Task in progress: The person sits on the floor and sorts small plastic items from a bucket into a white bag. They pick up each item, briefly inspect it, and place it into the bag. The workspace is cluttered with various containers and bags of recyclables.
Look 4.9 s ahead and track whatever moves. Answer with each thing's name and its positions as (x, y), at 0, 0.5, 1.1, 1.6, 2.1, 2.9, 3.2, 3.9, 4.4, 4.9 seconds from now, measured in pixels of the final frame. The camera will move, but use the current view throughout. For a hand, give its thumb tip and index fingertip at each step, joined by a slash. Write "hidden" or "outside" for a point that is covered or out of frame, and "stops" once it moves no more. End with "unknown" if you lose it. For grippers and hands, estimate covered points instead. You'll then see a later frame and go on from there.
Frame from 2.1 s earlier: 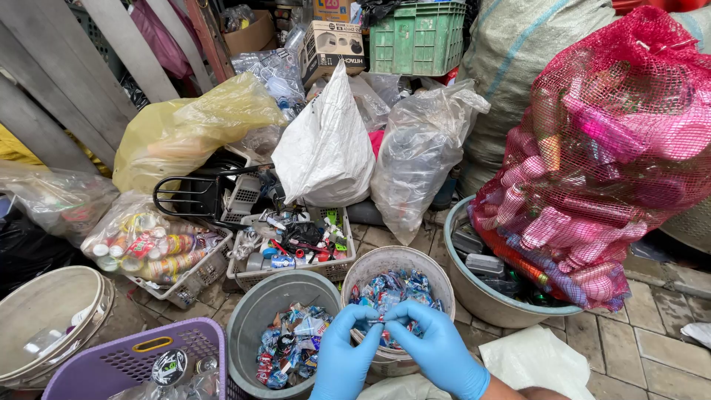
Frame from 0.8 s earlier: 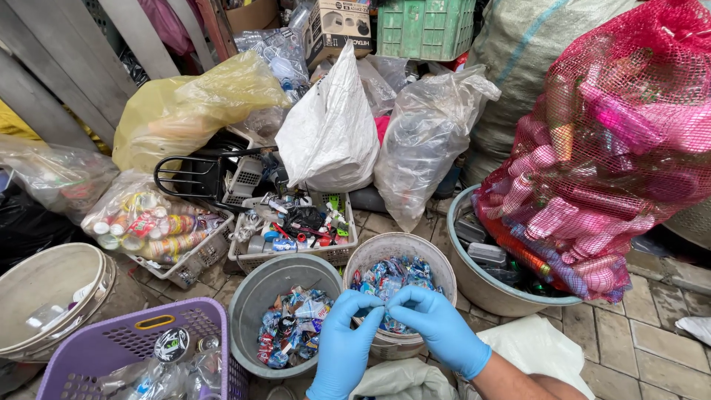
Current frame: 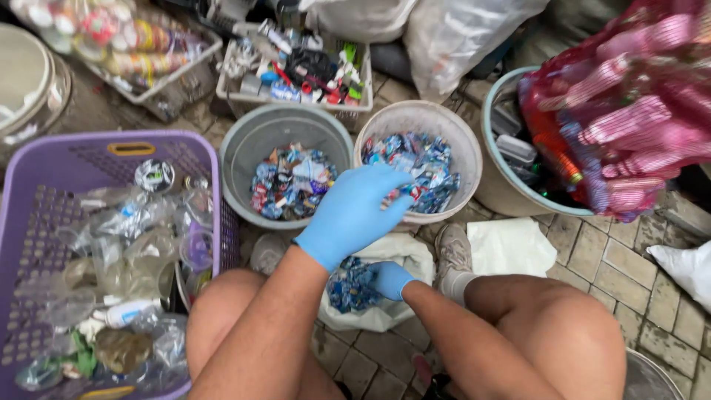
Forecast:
blue and green plastic bottle label: hidden hidden hidden hidden hidden (471, 156) (480, 133) (482, 141) (460, 148) (466, 134)
left hand: (407, 190)/(414, 182) (389, 211)/(381, 209) (440, 300)/(430, 296) unknown
right hand: (369, 281)/(369, 282) (353, 281)/(356, 283) (440, 180)/(436, 178) (375, 182)/(380, 170) (402, 153)/(408, 145) (476, 169)/(497, 180) (484, 148)/(501, 160) (490, 156)/(490, 168) (464, 161)/(471, 176) (486, 142)/(475, 160)

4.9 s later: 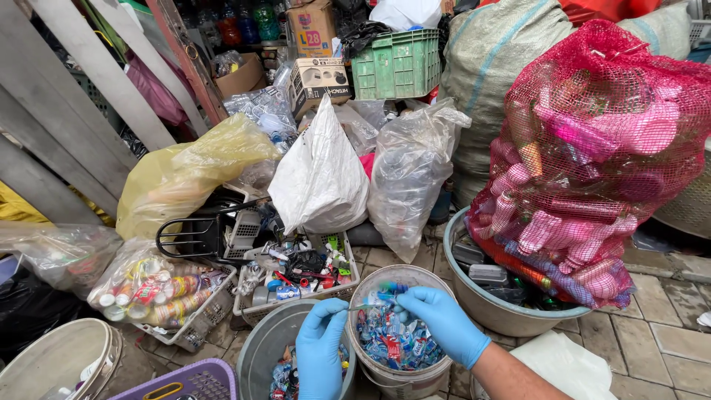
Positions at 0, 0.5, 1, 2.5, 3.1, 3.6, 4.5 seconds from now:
blue and green plastic bottle label: (380, 298) (386, 298) (376, 309) (375, 309) (375, 302) (379, 298) (391, 309)
left hand: (345, 313)/(347, 306) (347, 332)/(353, 332) (360, 326)/(366, 320) (366, 323)/(372, 326) (369, 325)/(375, 329) (373, 324)/(378, 332) (381, 333)/(378, 321)
right hand: (398, 298)/(397, 313) (429, 268)/(426, 281) (393, 299)/(392, 314) (385, 313)/(373, 308) (385, 314)/(374, 315) (390, 306)/(382, 304) (382, 319)/(377, 306)

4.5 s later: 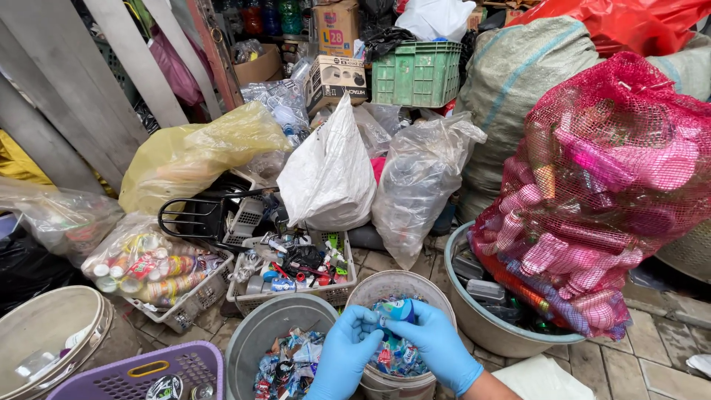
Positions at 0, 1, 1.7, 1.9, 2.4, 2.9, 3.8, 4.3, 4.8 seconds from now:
blue and green plastic bottle label: (393, 311) (388, 317) (389, 319) (385, 316) (395, 319) (386, 315) (381, 319) stops
left hand: (380, 333)/(378, 321) (378, 330)/(374, 317) (385, 330)/(387, 309) (390, 334)/(390, 328) (392, 332)/(395, 320) (385, 331)/(387, 311) (376, 324)/(382, 318) stops
right hand: (384, 320)/(379, 306) (399, 307)/(396, 294) (394, 313)/(393, 310) (395, 309)/(393, 313) (403, 302)/(404, 293) (390, 311)/(388, 311) (382, 322)/(379, 313) (383, 322)/(378, 308) (381, 326)/(375, 319)

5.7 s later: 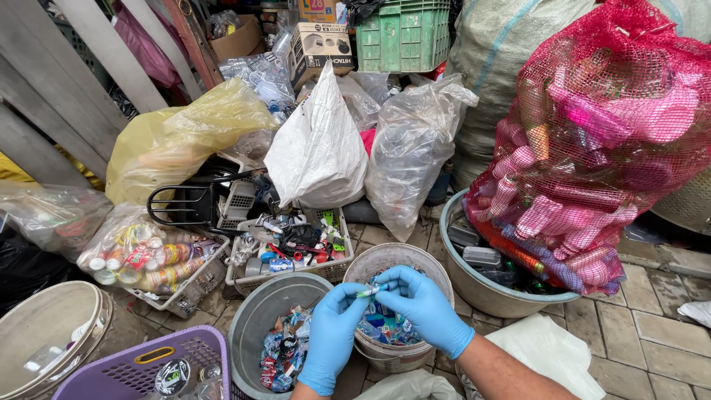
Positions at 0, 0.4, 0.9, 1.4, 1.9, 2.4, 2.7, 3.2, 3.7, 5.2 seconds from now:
left hand: (369, 297)/(371, 289) (370, 300)/(376, 290) (360, 304)/(376, 300) (373, 299)/(379, 291) (363, 297)/(371, 291) (359, 302)/(376, 285) (371, 301)/(374, 290) (368, 298)/(373, 294) (363, 297)/(370, 292) (372, 307)/(380, 308)
right hand: (378, 292)/(375, 285) (378, 295)/(373, 291) (372, 302)/(364, 289) (380, 298)/(373, 280) (384, 288)/(372, 286) (379, 293)/(372, 289) (378, 295)/(371, 292) (379, 296)/(374, 293) (382, 292)/(377, 290) (381, 304)/(378, 306)

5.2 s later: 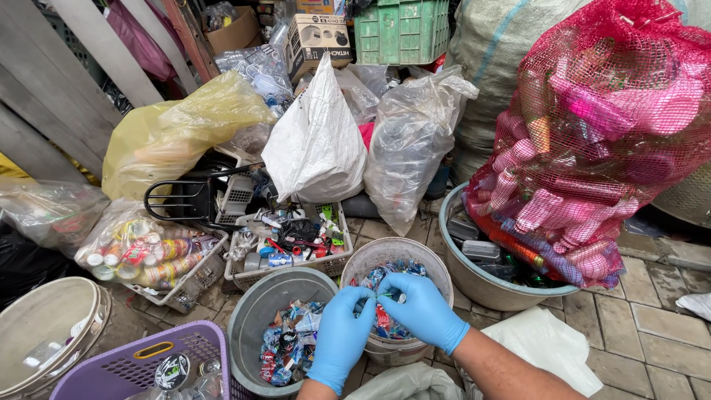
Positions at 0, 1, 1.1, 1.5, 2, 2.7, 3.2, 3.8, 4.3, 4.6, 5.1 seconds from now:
blue and green plastic bottle label: (378, 296) (372, 381) hidden hidden hidden hidden hidden hidden hidden hidden hidden
clear and pale blue plastic bottle label: hidden hidden hidden hidden hidden hidden hidden (394, 280) (400, 277) (398, 258) (376, 263)
left hand: (372, 301)/(379, 302) (338, 314)/(340, 306) (352, 332)/(354, 322) (339, 321)/(341, 308) (362, 330)/(360, 314) (438, 390)/(423, 398) outside/(416, 394) (375, 338)/(373, 300) (413, 314)/(390, 267) (387, 286)/(390, 290) (365, 269)/(371, 268)
right hand: (381, 298)/(378, 300) (377, 367)/(377, 365) (378, 397)/(381, 397) outside (373, 329)/(371, 339) (394, 286)/(386, 276) (390, 281)/(384, 286) (412, 267)/(413, 272) (412, 262)/(409, 264) (419, 233)/(416, 236) (407, 251)/(400, 256)

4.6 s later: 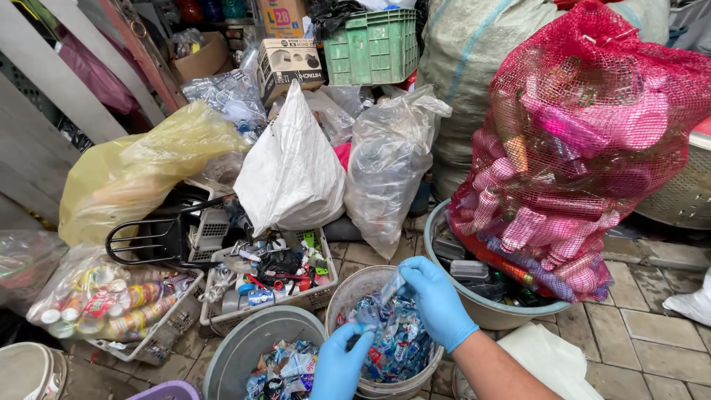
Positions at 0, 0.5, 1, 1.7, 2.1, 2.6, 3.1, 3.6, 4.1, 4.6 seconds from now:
clear and pale blue plastic bottle label: (382, 300) (360, 306) (342, 314) (351, 313) (355, 303) (361, 316) (360, 325) (358, 324) (355, 314) (354, 316)
left hand: (373, 332)/(377, 336) (348, 315)/(355, 312) (350, 318)/(348, 318) (368, 329)/(360, 309) (357, 324)/(360, 318) (355, 321)/(359, 316) (348, 323)/(355, 316) (345, 318)/(356, 306) (353, 320)/(350, 303) (356, 323)/(359, 314)
right hand: (402, 272)/(400, 275) (391, 291)/(384, 297) (397, 304)/(395, 294) (360, 315)/(362, 316) (359, 315)/(357, 308) (366, 318)/(359, 313) (368, 309)/(356, 303) (363, 318)/(361, 305) (358, 323)/(354, 310) (363, 324)/(358, 314)

